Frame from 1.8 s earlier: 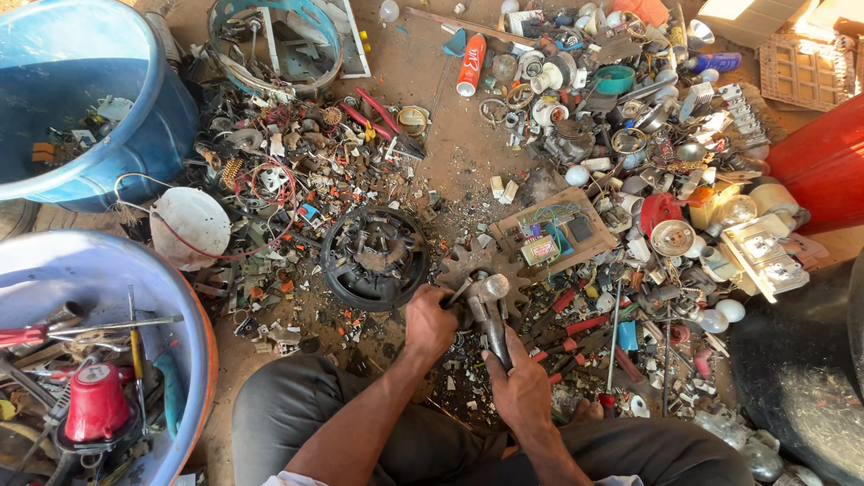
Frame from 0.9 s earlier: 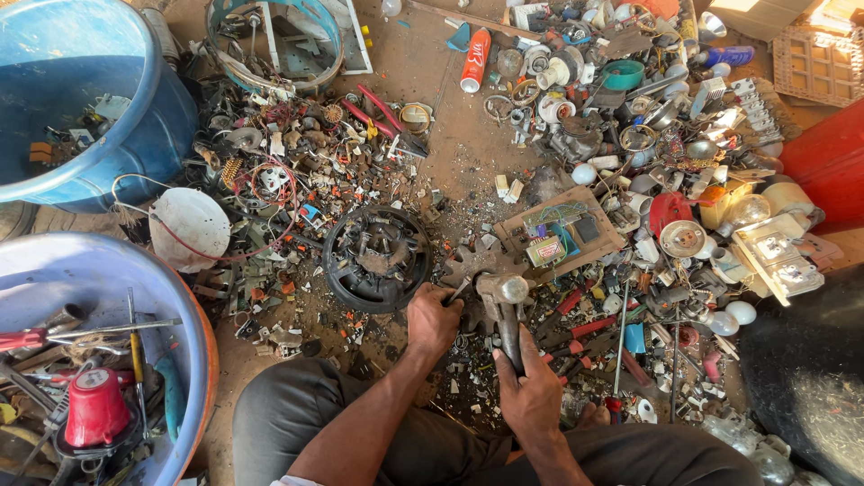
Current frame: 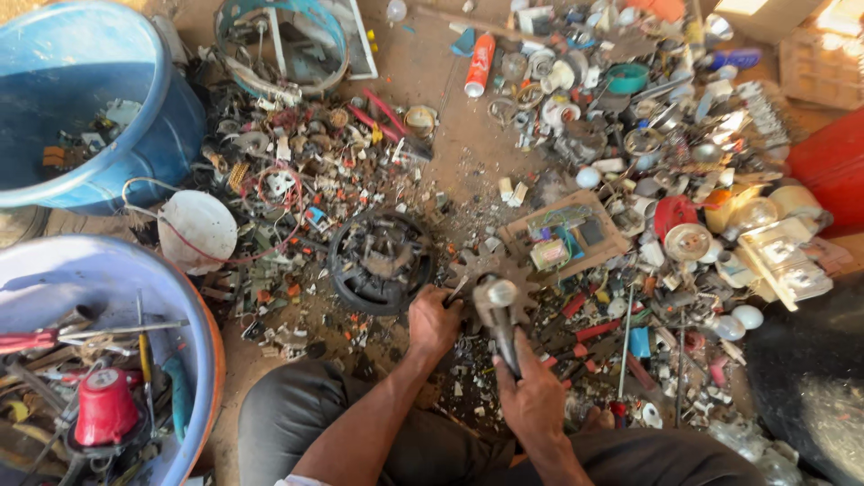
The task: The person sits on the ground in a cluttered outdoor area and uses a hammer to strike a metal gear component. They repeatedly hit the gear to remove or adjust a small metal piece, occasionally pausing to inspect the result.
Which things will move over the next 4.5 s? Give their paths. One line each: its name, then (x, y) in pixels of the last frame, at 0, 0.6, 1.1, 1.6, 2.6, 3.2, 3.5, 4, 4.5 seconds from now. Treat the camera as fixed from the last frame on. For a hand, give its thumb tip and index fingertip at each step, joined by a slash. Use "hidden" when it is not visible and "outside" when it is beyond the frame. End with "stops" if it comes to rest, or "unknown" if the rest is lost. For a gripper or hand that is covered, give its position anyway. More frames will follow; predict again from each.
metal hammer: (504, 328) (511, 324) (517, 327) (515, 328) (512, 325) (512, 325) (512, 326) (511, 327) (556, 327)
flat metal chisel blade: (458, 289) (458, 288) (467, 299) (467, 295) (476, 267) (476, 271) (475, 272) (477, 274) (482, 278)
left hand: (457, 301)/(456, 297) (457, 300)/(454, 291) (466, 304)/(463, 298) (462, 302)/(458, 295) (502, 278)/(501, 276) (502, 282)/(500, 283) (500, 284)/(499, 284) (501, 287)/(500, 286) (505, 292)/(500, 291)
right hand: (497, 359)/(521, 327) (502, 353)/(521, 321) (505, 348)/(518, 322) (503, 346)/(512, 324) (500, 341)/(507, 322) (499, 342)/(507, 324) (499, 342)/(508, 324) (497, 344)/(507, 326) (534, 354)/(555, 316)

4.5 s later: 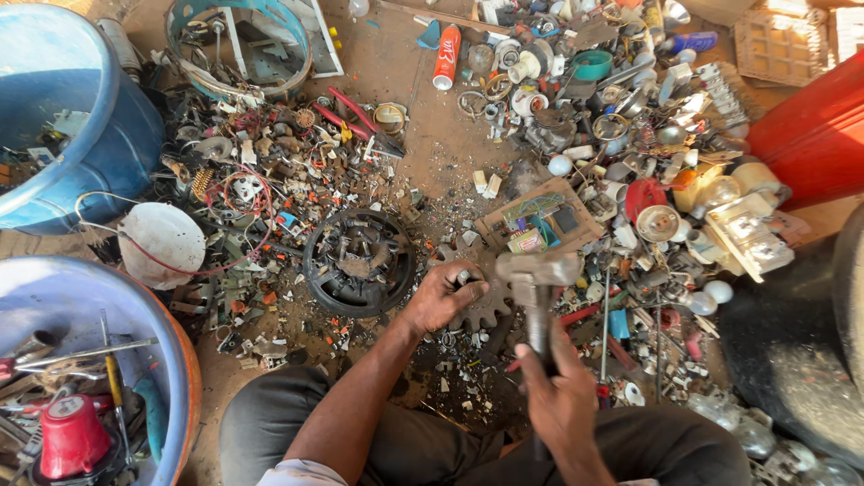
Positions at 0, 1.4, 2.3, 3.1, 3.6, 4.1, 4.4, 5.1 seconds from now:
metal hammer: (539, 321) (539, 313) (534, 350) (521, 323) (514, 344) (547, 349) (502, 327) (535, 336)
flat metal chisel blade: (463, 277) (462, 274) (456, 285) stops
left hand: (487, 289)/(482, 288) (484, 291)/(491, 284) (455, 301)/(456, 294) (437, 294)/(447, 286) (429, 305)/(443, 292) (436, 300)/(442, 293) stops
right hand: (519, 350)/(538, 310) (538, 359)/(562, 306) (527, 384)/(540, 345) (514, 380)/(534, 316) (518, 393)/(539, 332) (534, 397)/(569, 343) (503, 373)/(524, 314) (529, 383)/(544, 332)

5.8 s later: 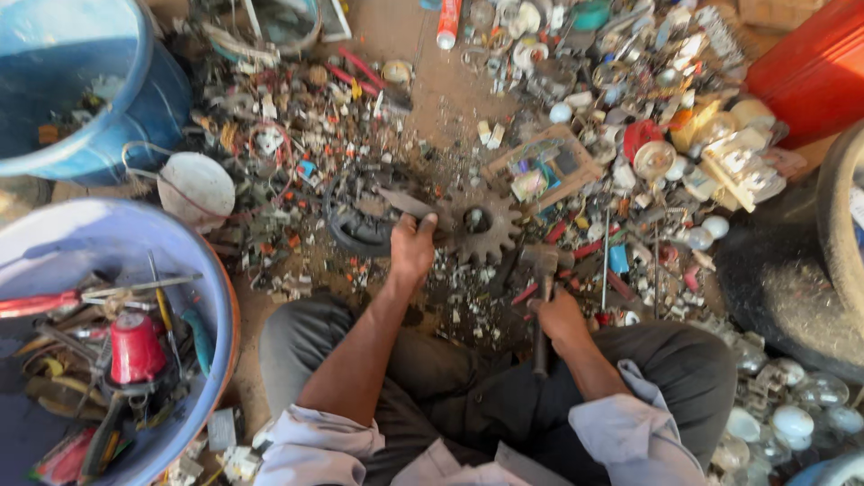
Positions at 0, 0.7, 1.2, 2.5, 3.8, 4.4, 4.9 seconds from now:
flat metal chisel blade: (412, 207) (382, 247) (388, 234) (427, 253) hidden hidden hidden
small dark motor part with shaft: hidden hidden (462, 282) hidden (481, 274) stops
left hand: (434, 215)/(436, 218) (405, 251)/(412, 249) (408, 237)/(416, 240) (443, 264)/(454, 265) (466, 276)/(466, 265) (465, 274)/(468, 268) (467, 274)/(472, 271)
right hand: (530, 302)/(535, 292) (481, 387)/(479, 379) (461, 294)/(469, 288) unknown

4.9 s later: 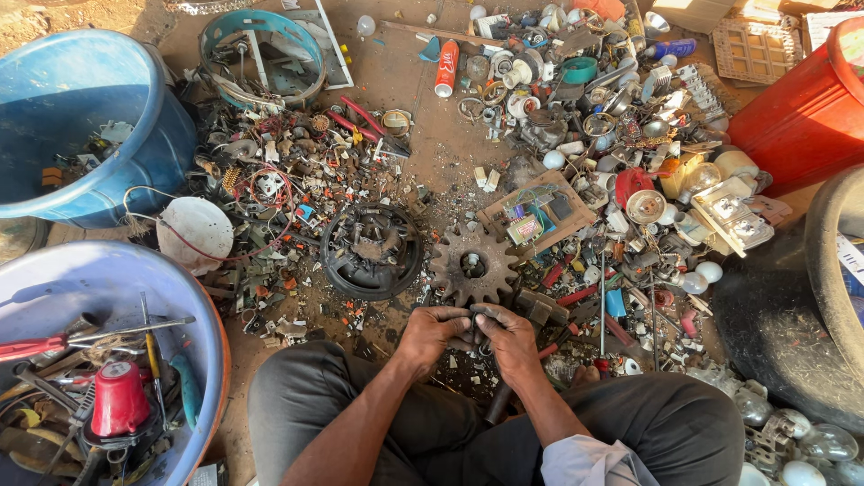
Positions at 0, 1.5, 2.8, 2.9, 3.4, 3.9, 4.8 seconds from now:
small dark motor part with shaft: (479, 320) (474, 331) (464, 322) (466, 321) (464, 334) (462, 333) (474, 359)
left hand: (468, 319)/(473, 317) (450, 309)/(450, 305) (445, 296)/(451, 297) (447, 298)/(452, 299) (450, 307)/(455, 307) (443, 302)/(449, 304) (449, 317)/(452, 321)
right hand: (479, 319)/(474, 309) (461, 347)/(470, 339) (459, 329)/(463, 314) (460, 330)/(464, 314) (462, 336)/(464, 326) (455, 340)/(454, 331) (469, 366)/(474, 355)

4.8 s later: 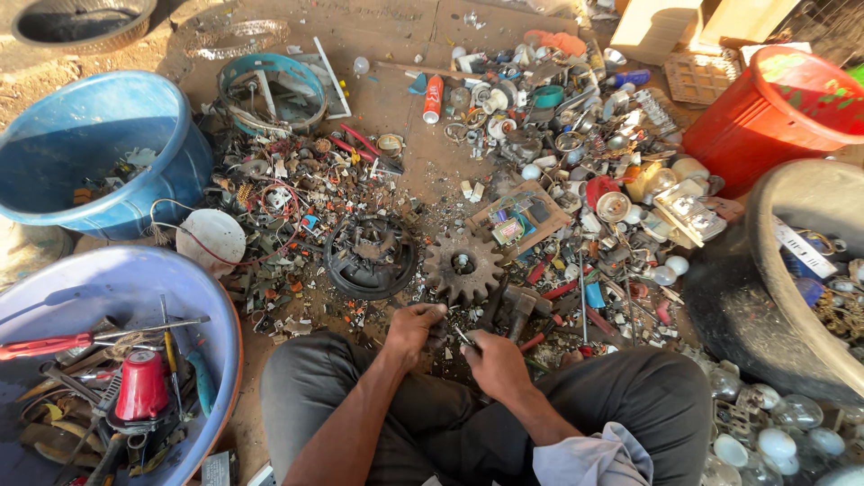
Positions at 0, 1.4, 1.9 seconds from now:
left hand: (443, 307)/(446, 312) (467, 339)/(470, 341) (412, 306)/(419, 300)
right hand: (463, 347)/(467, 337) (471, 352)/(473, 337) (593, 387)/(594, 371)

